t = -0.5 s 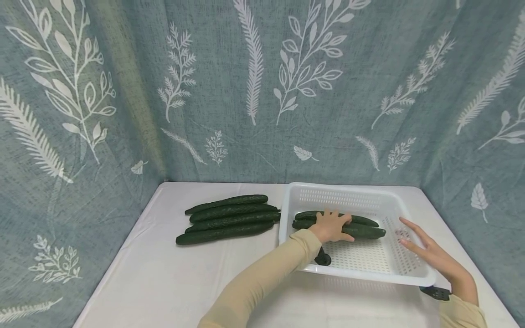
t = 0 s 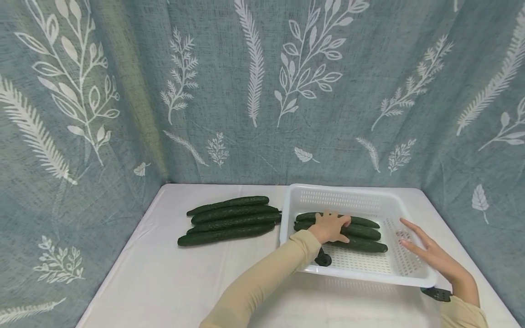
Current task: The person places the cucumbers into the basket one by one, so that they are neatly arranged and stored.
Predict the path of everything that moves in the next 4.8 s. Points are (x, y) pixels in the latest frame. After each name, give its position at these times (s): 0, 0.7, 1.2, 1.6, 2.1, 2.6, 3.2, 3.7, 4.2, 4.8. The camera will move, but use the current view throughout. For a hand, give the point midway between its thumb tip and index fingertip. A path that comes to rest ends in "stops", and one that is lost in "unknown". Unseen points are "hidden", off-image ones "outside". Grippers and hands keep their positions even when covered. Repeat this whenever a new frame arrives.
left hand: (334, 233) (335, 220) (328, 214) (325, 211) (313, 213) (290, 215) (261, 223) (242, 224) (234, 228) (232, 231)

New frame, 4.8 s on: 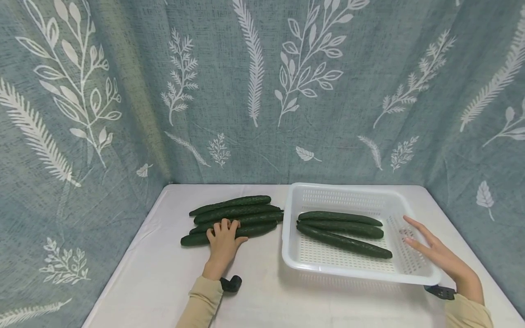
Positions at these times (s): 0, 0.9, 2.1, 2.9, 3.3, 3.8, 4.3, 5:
dark green cucumber with a tapered tip: (230, 234) (233, 228) (244, 213) (279, 212) (300, 213) (321, 217) (342, 221) (351, 226)
left hand: (234, 230) (234, 221) (250, 206) (284, 208) (304, 209) (325, 212) (345, 217) (357, 223)

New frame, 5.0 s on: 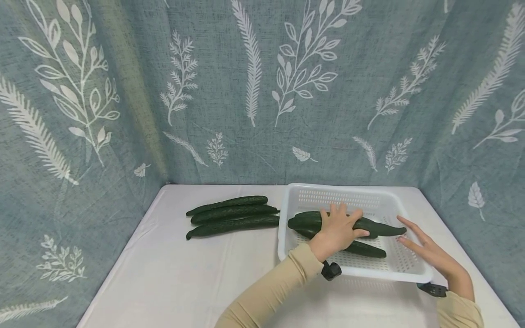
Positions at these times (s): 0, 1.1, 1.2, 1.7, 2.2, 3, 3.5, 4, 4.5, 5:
dark green cucumber with a tapered tip: (346, 224) (342, 222) (342, 226) (341, 232) stops
left hand: (352, 221) (348, 220) (348, 222) (347, 230) (344, 229) (338, 219) (329, 215) (317, 211) (292, 206) (270, 213)

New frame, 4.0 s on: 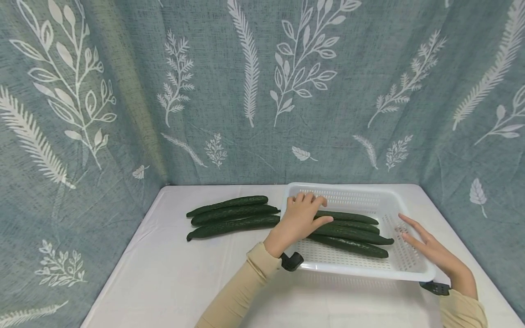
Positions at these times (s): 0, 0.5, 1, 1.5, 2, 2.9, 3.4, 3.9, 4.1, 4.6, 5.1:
dark green cucumber with a hooked tip: (233, 226) (233, 226) (233, 226) (233, 226) (233, 226) (233, 226) (229, 230) (222, 220) (222, 222) (233, 220) (255, 220)
left hand: (317, 211) (292, 207) (270, 214) (249, 220) (235, 222) (235, 221) (230, 224) (222, 216) (224, 216) (236, 214) (257, 215)

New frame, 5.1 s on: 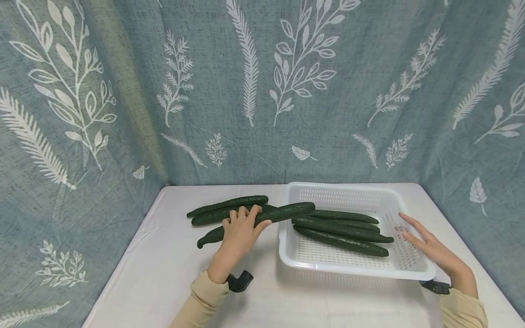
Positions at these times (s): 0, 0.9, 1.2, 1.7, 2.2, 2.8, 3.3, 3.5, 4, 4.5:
dark green cucumber with a hooked tip: (255, 220) (308, 227) (323, 234) (345, 243) (352, 250) (350, 253) (348, 252) (346, 251) stops
left hand: (257, 215) (301, 224) (318, 228) (340, 239) (348, 246) (348, 249) (345, 249) (344, 250) stops

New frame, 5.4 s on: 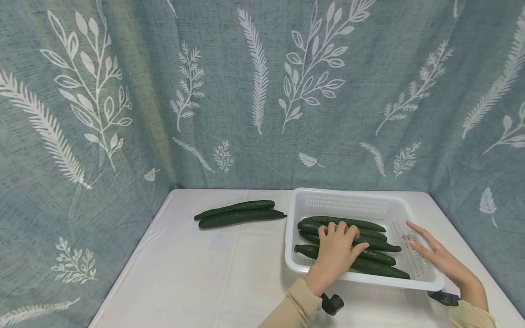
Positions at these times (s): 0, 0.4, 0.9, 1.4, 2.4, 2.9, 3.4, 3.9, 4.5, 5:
dark green cucumber with a thin stem: (242, 216) (242, 216) (242, 216) (242, 216) (241, 216) (241, 217) (238, 217) (240, 209) (250, 204) (277, 209)
left hand: (349, 239) (330, 231) (294, 219) (265, 214) (236, 214) (236, 215) (233, 213) (234, 206) (242, 201) (268, 206)

